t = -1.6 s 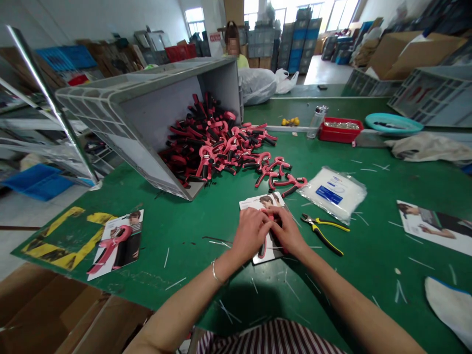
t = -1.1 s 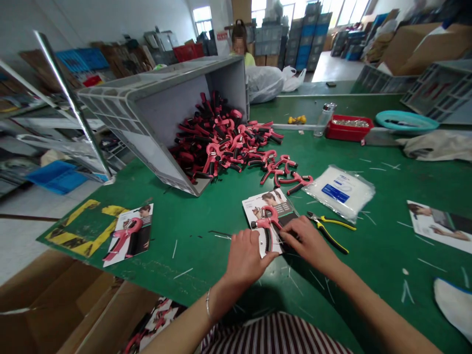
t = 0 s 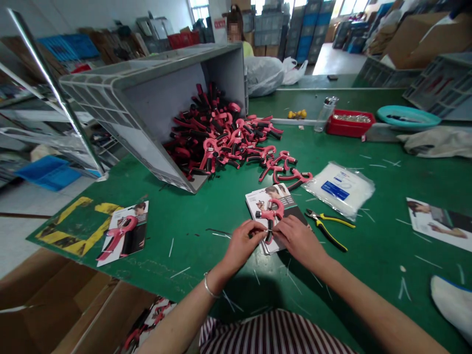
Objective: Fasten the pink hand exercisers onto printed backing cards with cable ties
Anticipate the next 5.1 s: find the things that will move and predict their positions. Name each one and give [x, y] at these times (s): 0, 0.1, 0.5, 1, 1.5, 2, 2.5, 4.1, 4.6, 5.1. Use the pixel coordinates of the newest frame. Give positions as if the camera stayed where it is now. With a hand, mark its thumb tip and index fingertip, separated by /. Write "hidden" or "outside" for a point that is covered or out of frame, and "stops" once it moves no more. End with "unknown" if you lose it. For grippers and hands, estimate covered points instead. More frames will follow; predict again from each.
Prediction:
yellow-handled cutting pliers: [324, 223] [324, 223] [324, 223] [324, 223] [324, 223] [324, 223] [324, 223] hidden hidden [308, 247]
left hand: [265, 233]/[267, 233] [267, 234]/[268, 233] [267, 233]/[268, 233] [268, 233]/[268, 234] [270, 236]/[269, 238] [273, 235]/[274, 239] [262, 234]/[260, 230] unknown

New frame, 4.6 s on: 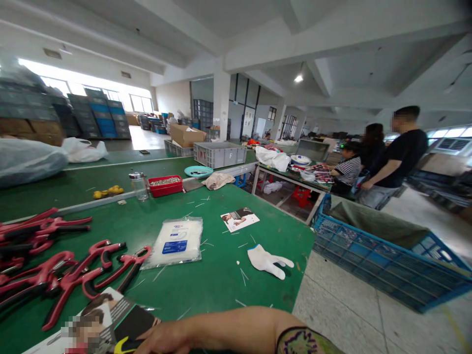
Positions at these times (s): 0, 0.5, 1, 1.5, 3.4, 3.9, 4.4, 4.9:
yellow-handled cutting pliers: hidden outside hidden hidden [104, 331] outside stops
pink hand exerciser: [131, 264] [131, 264] [131, 264] [131, 264] [131, 264] [131, 264] [126, 249] [159, 241]
printed backing card: hidden hidden hidden hidden [110, 349] [110, 349] [110, 347] outside
stack of printed backing cards: [114, 321] [114, 321] [114, 321] [114, 321] [114, 321] [114, 321] outside outside

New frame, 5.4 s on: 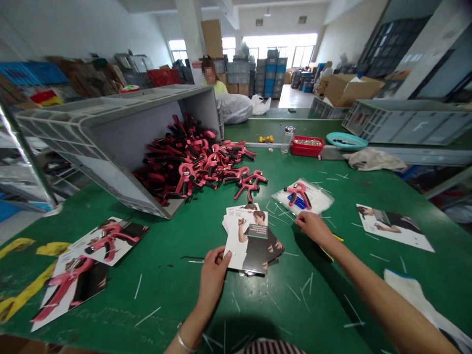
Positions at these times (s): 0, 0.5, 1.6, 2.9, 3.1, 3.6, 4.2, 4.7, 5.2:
printed backing card: [247, 240] [244, 248] [234, 256] [240, 261] [240, 258] [232, 258] [225, 241] [259, 268] [261, 278]
white cable tie: hidden [267, 218] [248, 239] [240, 255] [239, 254] [236, 252] hidden hidden hidden
white cable tie: hidden hidden hidden hidden hidden hidden hidden [271, 227] [259, 234]
left hand: [230, 253]/[228, 250] [228, 255]/[226, 250] [230, 250]/[230, 242] [233, 267]/[236, 270] [232, 265]/[233, 269] [227, 257]/[223, 246] [209, 251]/[210, 240] [239, 251]/[238, 242] [234, 247]/[241, 243]
right hand: [296, 220]/[296, 224] [276, 233]/[275, 236] [240, 244]/[239, 245] [244, 257]/[238, 256] [242, 258]/[236, 255] [240, 253]/[240, 256] [276, 217]/[277, 218] [260, 233]/[260, 232] [249, 246]/[248, 247]

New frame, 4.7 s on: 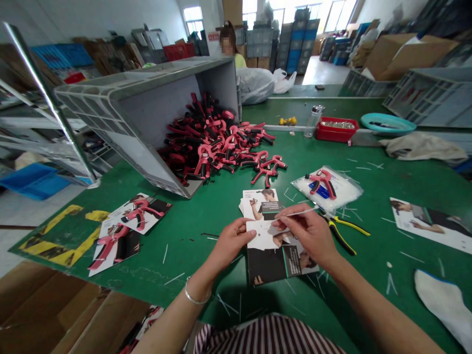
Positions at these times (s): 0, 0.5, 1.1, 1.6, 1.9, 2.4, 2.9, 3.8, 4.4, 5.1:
pink hand exerciser: [277, 162] [277, 162] [277, 162] [277, 162] [277, 162] [277, 162] [277, 163] [260, 199] [265, 217] [264, 220]
printed backing card: [280, 252] [283, 261] [288, 267] [289, 272] [288, 274] [280, 283] [272, 243] [262, 231] stops
white cable tie: [299, 213] [283, 219] [280, 223] [280, 239] [269, 236] [262, 249] hidden hidden hidden hidden
left hand: [262, 233]/[260, 225] [258, 228]/[263, 226] [248, 259]/[256, 255] [254, 245]/[261, 247] [260, 251]/[261, 250] [256, 241]/[253, 235] [251, 243]/[247, 242] [250, 219]/[247, 204] [257, 217]/[259, 212] [265, 219]/[266, 219]
right hand: [286, 218]/[284, 217] [272, 230]/[271, 231] [271, 227]/[274, 227] [265, 233]/[265, 232] [266, 240]/[264, 240] [261, 256]/[261, 254] [279, 175]/[278, 172] [279, 216]/[273, 224] [282, 220]/[285, 233] [267, 223]/[266, 225]

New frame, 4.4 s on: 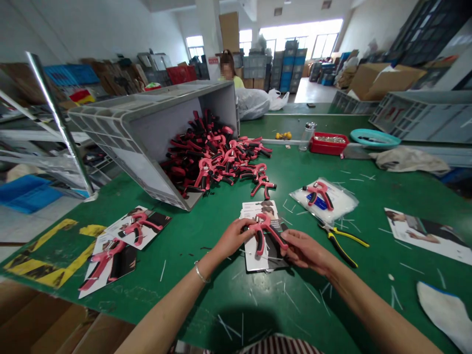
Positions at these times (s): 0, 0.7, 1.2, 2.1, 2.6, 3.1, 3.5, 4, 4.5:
printed backing card: [265, 245] [263, 244] [264, 243] [263, 238] stops
left hand: [256, 229]/[258, 224] [264, 231]/[265, 231] [263, 230]/[265, 229] [271, 258]/[274, 260] [255, 252]/[253, 253] [251, 253]/[253, 253] [258, 254]/[260, 249] [261, 255]/[263, 243] [258, 252]/[262, 243]
right hand: [282, 232]/[284, 245] [266, 235]/[266, 238] [265, 237]/[264, 240] [266, 231]/[262, 224] [264, 259]/[264, 259] [259, 254]/[259, 256] [269, 253]/[271, 255] [270, 251]/[271, 253] [264, 252]/[267, 254]

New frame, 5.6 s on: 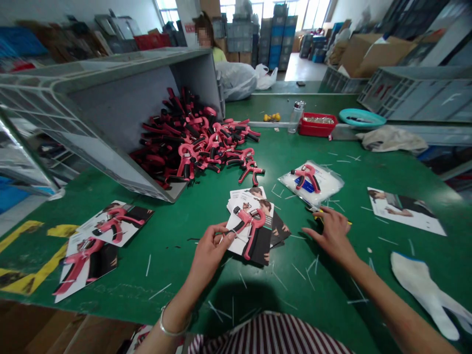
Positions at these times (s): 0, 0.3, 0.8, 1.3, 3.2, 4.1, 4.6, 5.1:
yellow-handled cutting pliers: [322, 215] [324, 228] [284, 258] [281, 252] [335, 219] stops
pink hand exerciser: [307, 175] [307, 175] [307, 175] [307, 175] [307, 175] [307, 175] [305, 171] [261, 172]
pink hand exerciser: [251, 221] [250, 224] [256, 230] [256, 229] [88, 245] stops
printed backing card: [249, 229] [248, 234] [252, 232] [253, 232] [87, 252] stops
stack of printed backing cards: [260, 220] [260, 220] [260, 220] [260, 220] [260, 220] [262, 243] [266, 247] [264, 248]
left hand: [233, 233]/[229, 229] [241, 229]/[243, 228] [245, 241]/[241, 228] [245, 240]/[242, 229] unknown
right hand: [304, 227]/[312, 215] [321, 227]/[320, 230] [296, 268]/[280, 264] [282, 263]/[277, 262] [299, 219]/[301, 208] [288, 218]/[282, 212] [295, 180]/[307, 170] [310, 205]/[305, 197]

